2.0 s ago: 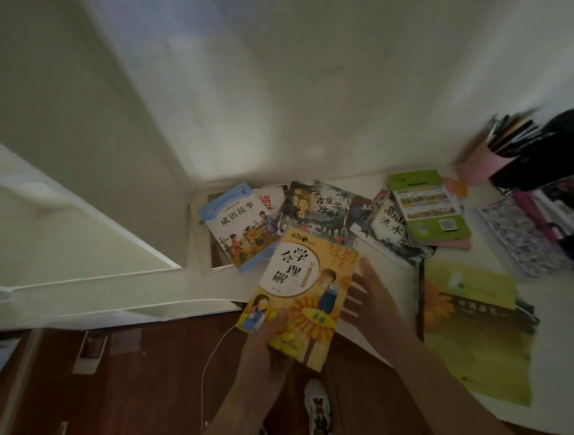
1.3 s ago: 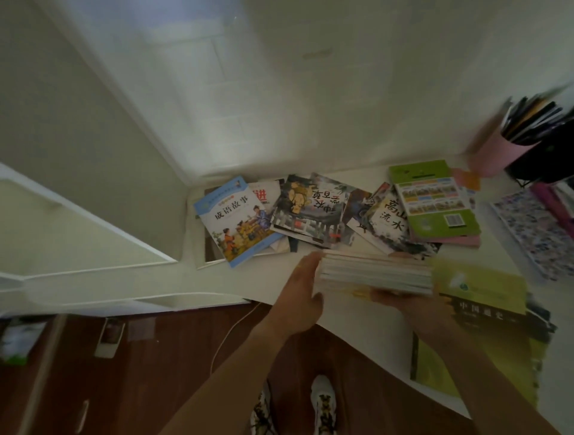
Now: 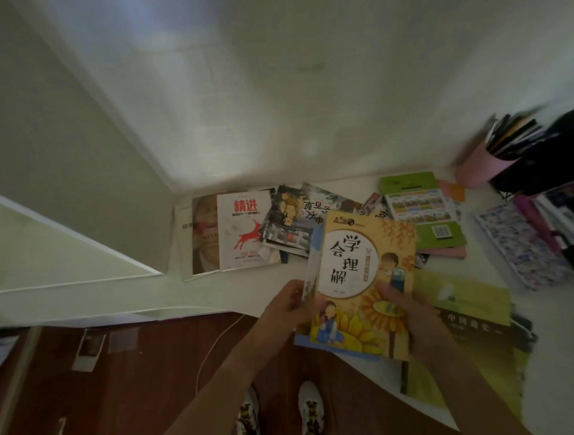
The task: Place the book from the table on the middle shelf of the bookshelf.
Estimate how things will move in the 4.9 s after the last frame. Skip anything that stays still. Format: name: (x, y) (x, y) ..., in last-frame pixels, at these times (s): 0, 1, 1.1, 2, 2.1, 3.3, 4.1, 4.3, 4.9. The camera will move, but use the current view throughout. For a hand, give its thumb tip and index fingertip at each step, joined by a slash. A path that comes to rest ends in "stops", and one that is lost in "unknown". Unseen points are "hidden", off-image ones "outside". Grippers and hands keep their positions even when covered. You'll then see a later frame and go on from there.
stack of children's books with yellow cover: (363, 283) (352, 279) (339, 266) hidden hidden hidden hidden hidden hidden
left hand: (320, 300)/(322, 295) (335, 319)/(317, 270) (319, 308)/(301, 242) unknown
right hand: (372, 292)/(369, 275) (364, 319)/(359, 279) (353, 301)/(368, 269) unknown

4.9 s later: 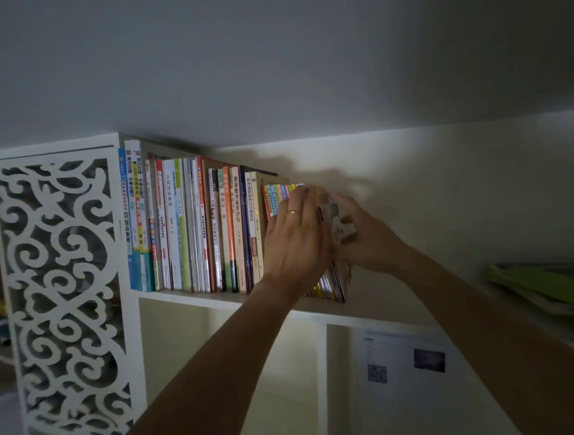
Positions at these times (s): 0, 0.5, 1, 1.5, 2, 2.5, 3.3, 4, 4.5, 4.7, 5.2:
stack of books with white red-deer cover: outside outside outside outside outside outside outside outside outside outside (506, 324)
left hand: (323, 218)/(311, 192) (319, 226)/(314, 201) (329, 377)/(313, 331) outside outside outside outside outside outside outside (473, 330)/(429, 286)
right hand: (324, 249)/(327, 196) (316, 248)/(314, 203) (373, 358)/(381, 323) outside outside outside outside outside outside outside (522, 359)/(493, 310)

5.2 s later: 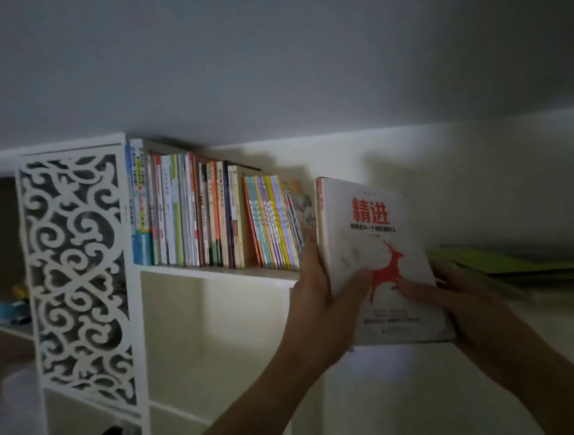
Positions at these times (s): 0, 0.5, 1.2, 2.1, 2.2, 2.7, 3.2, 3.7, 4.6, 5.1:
bunch of thin picture booklets: (299, 224) (299, 224) (299, 224) (303, 222) (296, 213) (248, 223) (326, 199) (320, 224) hidden hidden
stack of books with white red-deer cover: (378, 262) (328, 198) (325, 212) (323, 217) (322, 215) (301, 223) (296, 209) (296, 209) hidden hidden
left hand: (365, 270)/(341, 243) (340, 206)/(326, 202) (347, 252)/(339, 234) (307, 219)/(302, 219) (299, 218)/(296, 221) (243, 237)/(235, 252) (325, 200)/(322, 205) (325, 220)/(312, 234) outside outside
right hand: (399, 291)/(392, 263) (347, 222)/(344, 229) (307, 222)/(322, 222) (319, 229)/(333, 233) (314, 230)/(327, 234) (305, 246)/(313, 222) (376, 227)/(372, 222) (316, 272)/(320, 253) outside outside

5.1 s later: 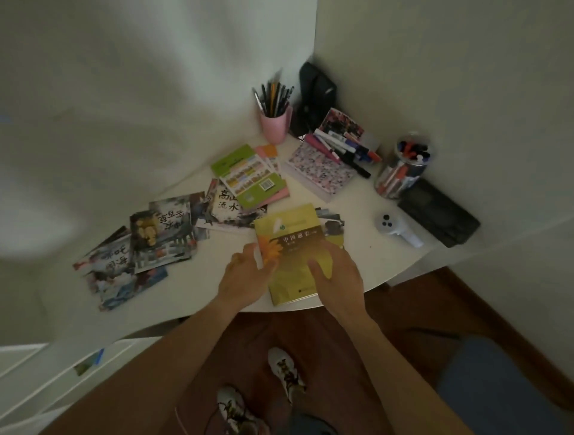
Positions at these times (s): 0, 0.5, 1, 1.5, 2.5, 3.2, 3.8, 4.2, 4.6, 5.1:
stack of textbooks with olive sunflower cover: (292, 253) (299, 247) (301, 227) (288, 244) hidden hidden hidden hidden hidden hidden
left hand: (276, 254)/(257, 243) (292, 248)/(282, 250) (272, 255)/(267, 228) (272, 261)/(262, 242) unknown
right hand: (310, 259)/(320, 241) (305, 242)/(321, 250) (306, 249)/(315, 213) (296, 262)/(302, 236) unknown

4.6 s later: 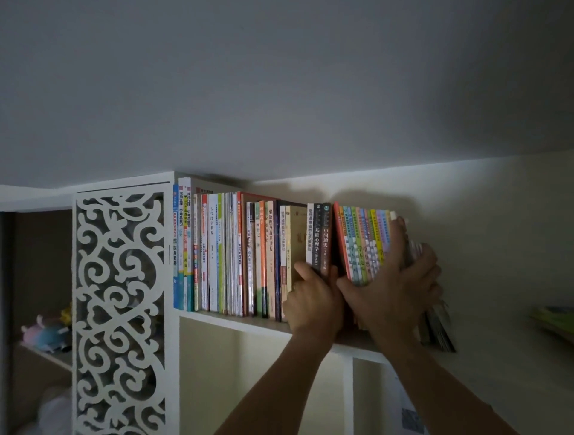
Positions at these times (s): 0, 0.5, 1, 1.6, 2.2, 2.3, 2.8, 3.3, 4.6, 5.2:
stack of children's books with yellow cover: (378, 251) (355, 268) stops
bunch of thin picture booklets: (430, 305) (396, 259) (385, 270) (395, 280) (398, 285) (403, 285) stops
stack of books with white red-deer cover: (401, 251) (377, 259) (369, 268) (376, 271) stops
stack of textbooks with olive sunflower cover: (320, 256) (305, 259) (301, 254) (305, 263) stops
set of slim books with orange and pastel spines: (353, 256) (332, 272) (328, 267) stops
white textbook bundled with thin green books: (554, 321) (554, 321) (554, 321) (554, 321) (554, 321) (554, 321) (554, 321) outside outside (569, 241)
left hand: (332, 267)/(304, 268) (319, 272)/(286, 242) (336, 290)/(304, 243) (357, 317)/(338, 268) (374, 339)/(365, 292) (388, 348)/(378, 300) outside outside outside outside/(552, 265)
right hand: (337, 277)/(399, 226) (333, 296)/(405, 237) (344, 314)/(392, 264) (357, 330)/(405, 262) (379, 337)/(407, 273) (387, 339)/(416, 281) outside outside outside (572, 235)/outside

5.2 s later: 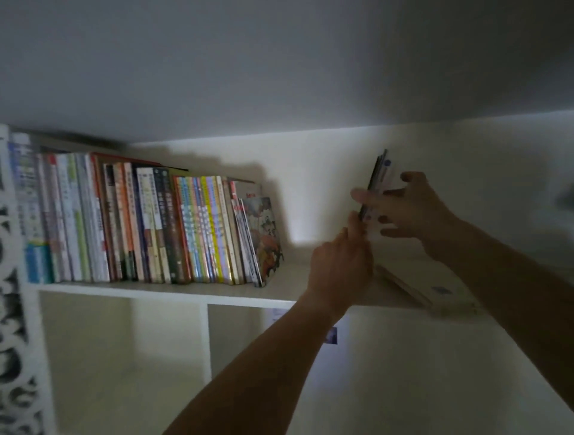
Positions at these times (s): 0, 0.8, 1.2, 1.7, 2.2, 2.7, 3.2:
stack of children's books with yellow cover: (212, 230) (212, 230) (212, 230) (212, 230) (212, 230) (212, 230) (221, 219)
bunch of thin picture booklets: (261, 239) (257, 234) (246, 222) (246, 222) (252, 239) (256, 250) (260, 261)
stack of books with white red-deer cover: (233, 230) (233, 230) (233, 230) (233, 230) (233, 230) (233, 230) (236, 214)
set of slim books with orange and pastel spines: (190, 230) (190, 230) (190, 230) (190, 230) (190, 230) (190, 230) (198, 220)
white textbook bundled with thin green books: (375, 197) (312, 228) (306, 226) (289, 220) (99, 216) (117, 268) (153, 257)
left hand: (366, 241)/(354, 215) (262, 235)/(243, 225) (297, 215)/(284, 222) (277, 223)/(261, 206) (67, 214)/(38, 196) (66, 261)/(52, 237) (79, 253)/(75, 228)
right hand: (351, 190)/(393, 179) (281, 234)/(292, 226) (279, 241)/(289, 225) (284, 279)/(274, 255) (219, 220)/(247, 201) (176, 216)/(217, 163) (182, 232)/(222, 179)

